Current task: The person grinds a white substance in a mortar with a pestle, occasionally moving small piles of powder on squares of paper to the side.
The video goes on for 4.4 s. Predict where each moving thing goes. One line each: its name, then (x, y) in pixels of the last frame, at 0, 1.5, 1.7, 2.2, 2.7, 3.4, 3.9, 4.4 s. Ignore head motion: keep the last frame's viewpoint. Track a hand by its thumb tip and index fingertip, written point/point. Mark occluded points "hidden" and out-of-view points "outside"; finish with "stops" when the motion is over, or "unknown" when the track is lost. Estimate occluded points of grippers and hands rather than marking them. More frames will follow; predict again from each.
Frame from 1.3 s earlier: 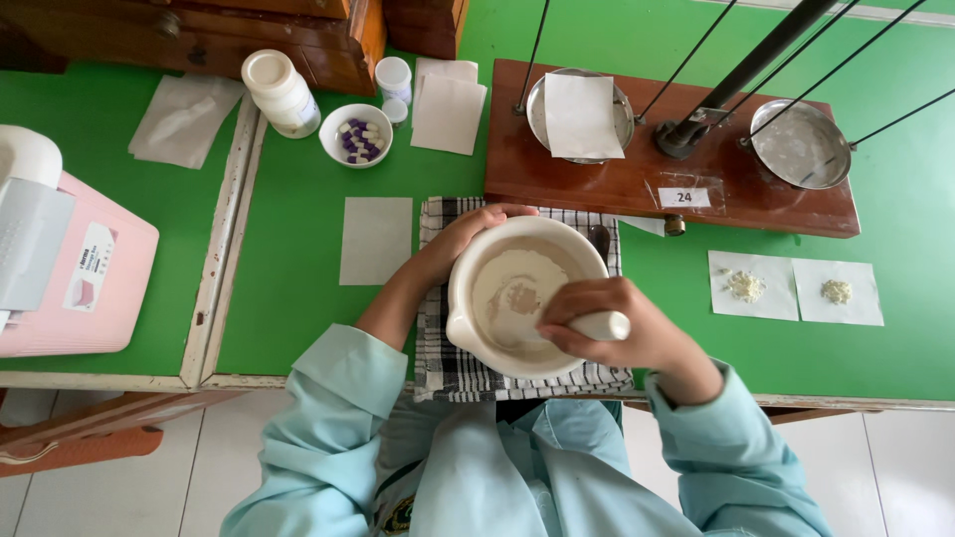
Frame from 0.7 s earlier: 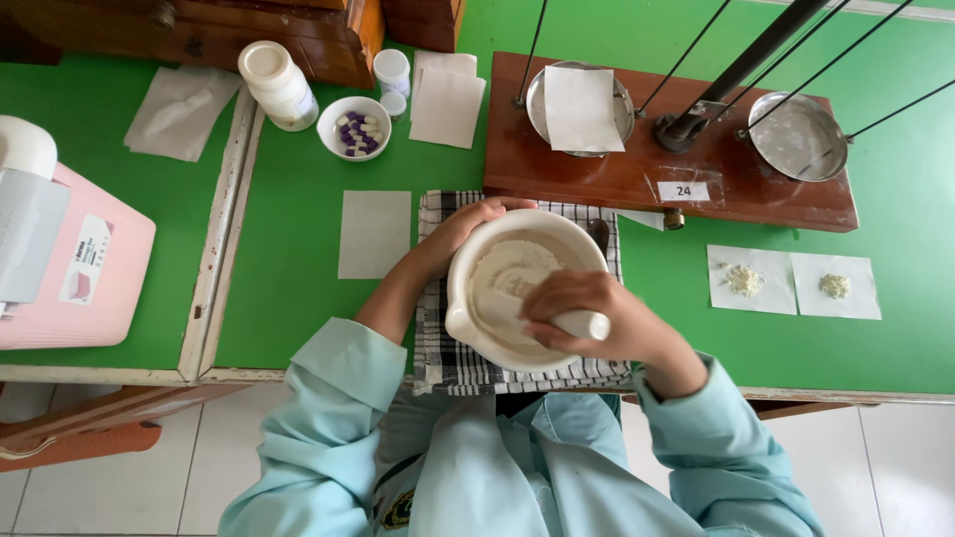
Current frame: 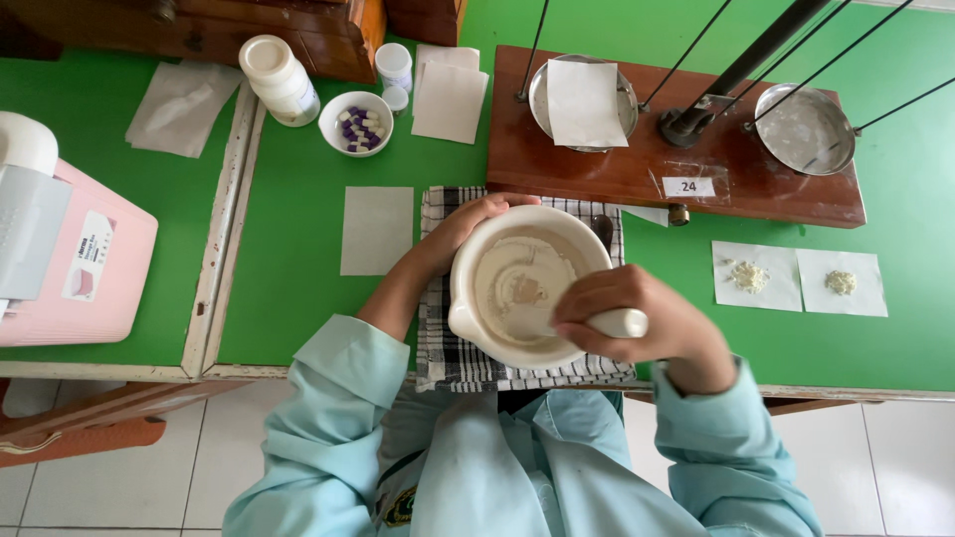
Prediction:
white ceramic pestle: (585, 322) (589, 275) (584, 280) (580, 260) (545, 297) (577, 282) (549, 295) (531, 275)
right hand: (557, 337)/(560, 337) (569, 292)/(577, 281) (565, 296)/(573, 280) (553, 251)/(564, 250) (513, 298)/(525, 298) (558, 293)/(565, 281) (519, 299)/(532, 295) (499, 270)/(512, 275)

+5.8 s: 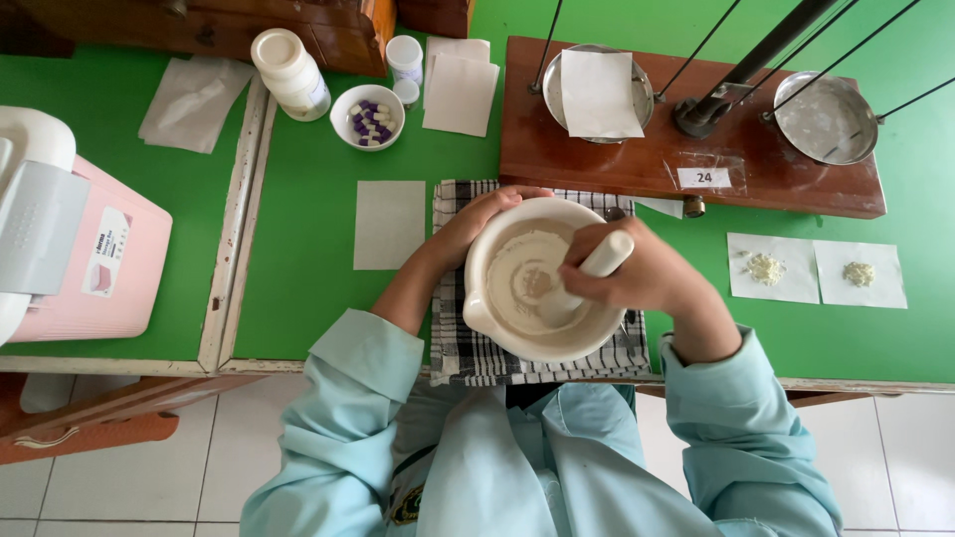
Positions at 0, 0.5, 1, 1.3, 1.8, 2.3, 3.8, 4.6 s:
white ceramic pestle: (586, 277) (550, 287) (524, 234) (541, 256) (573, 280) (586, 301) (609, 251) (606, 251)
right hand: (559, 280)/(567, 276) (519, 289)/(534, 287) (500, 230)/(524, 229) (533, 264)/(551, 254) (548, 298)/(566, 285) (561, 314)/(567, 309) (580, 250)/(591, 247) (579, 256)/(591, 250)

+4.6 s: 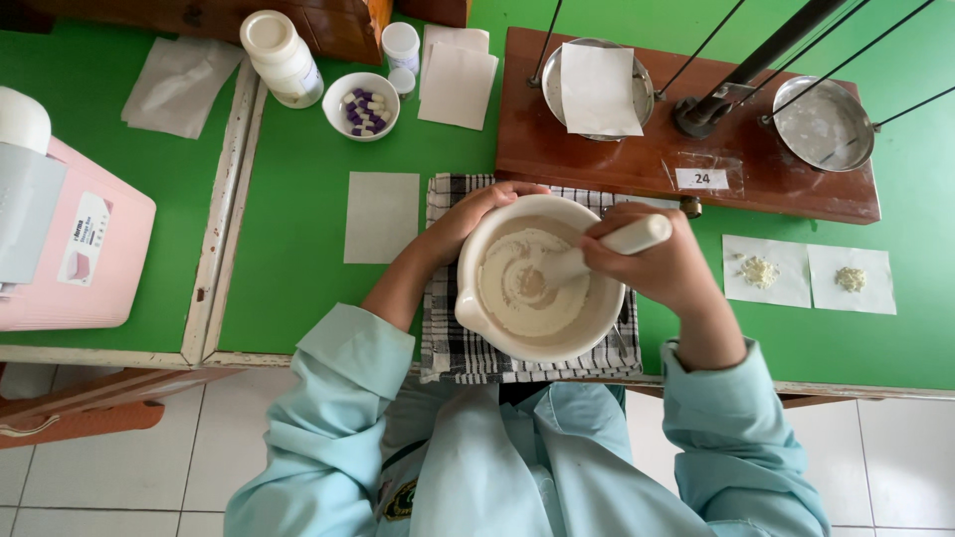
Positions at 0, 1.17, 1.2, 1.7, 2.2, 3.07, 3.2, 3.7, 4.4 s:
white ceramic pestle: (604, 249) (577, 296) (586, 293) (551, 275) (567, 242) (555, 299) (583, 307) (546, 264) (548, 275)
right hand: (577, 253)/(589, 248) (553, 301)/(553, 292) (562, 303)/(561, 293) (520, 281)/(523, 268) (543, 240)/(552, 233) (521, 311)/(525, 303) (559, 320)/(554, 314) (520, 271)/(522, 258) (524, 276)/(522, 270)

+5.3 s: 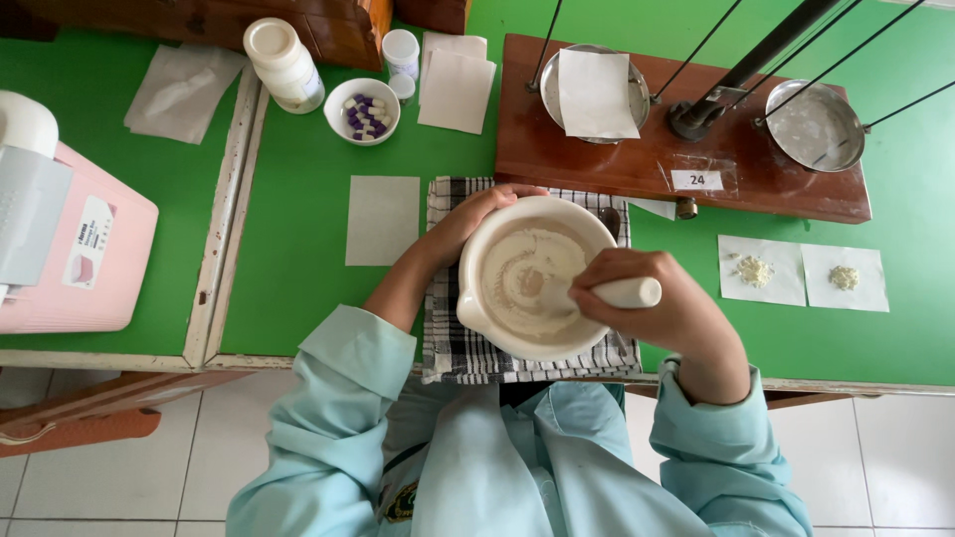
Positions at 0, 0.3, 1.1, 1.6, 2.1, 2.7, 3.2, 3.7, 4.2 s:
white ceramic pestle: (598, 295) (556, 257) (548, 281) (546, 224) (563, 257) (578, 262) (586, 322) (556, 266) (563, 247)
right hand: (575, 301)/(574, 292) (528, 260)/(532, 250) (522, 284)/(524, 274) (524, 218)/(548, 225) (536, 270)/(566, 255) (551, 272)/(561, 257) (563, 339)/(558, 334) (537, 273)/(534, 263) (535, 249)/(543, 238)

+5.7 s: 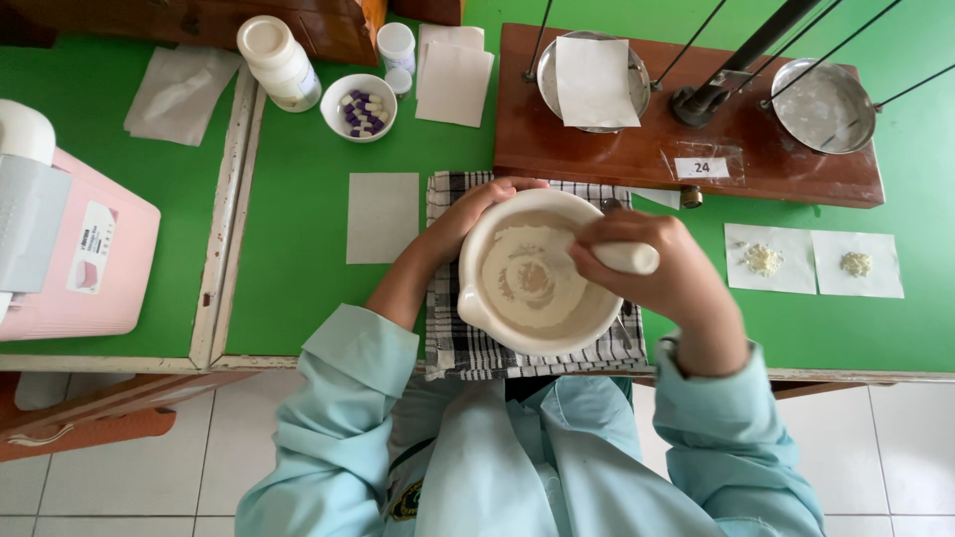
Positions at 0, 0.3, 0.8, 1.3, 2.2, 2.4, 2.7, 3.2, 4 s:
white ceramic pestle: (600, 257) (571, 305) (564, 301) (527, 224) (567, 225) (550, 223) (522, 284) (593, 262) (578, 261)
right hand: (571, 265)/(578, 251) (536, 314)/(531, 308) (542, 318)/(537, 307) (491, 213)/(509, 227) (546, 217)/(559, 220) (526, 213)/(538, 218) (485, 285)/(496, 280) (570, 261)/(582, 261) (553, 268)/(557, 259)

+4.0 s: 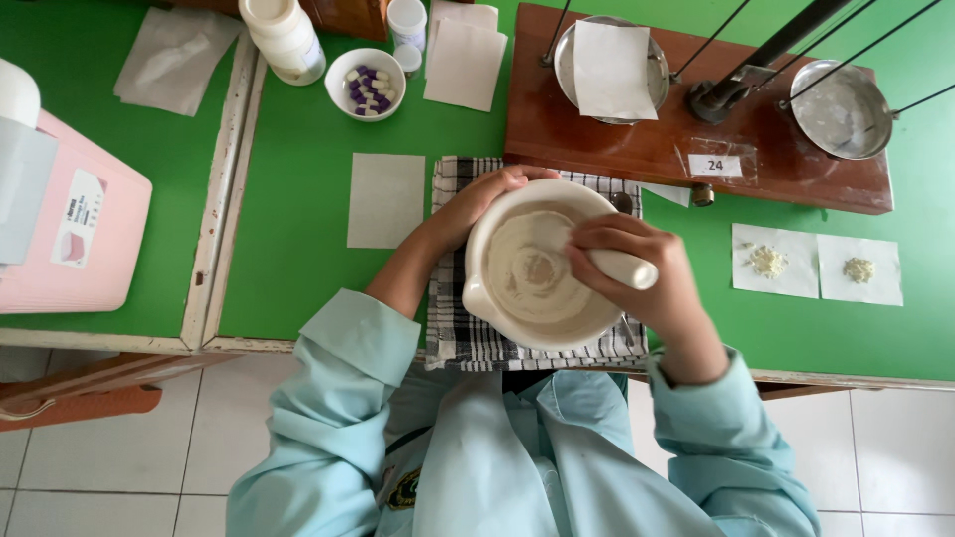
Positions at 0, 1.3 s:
white ceramic pestle: (592, 255) (599, 293)
right hand: (566, 260)/(571, 251) (583, 313)/(570, 307)

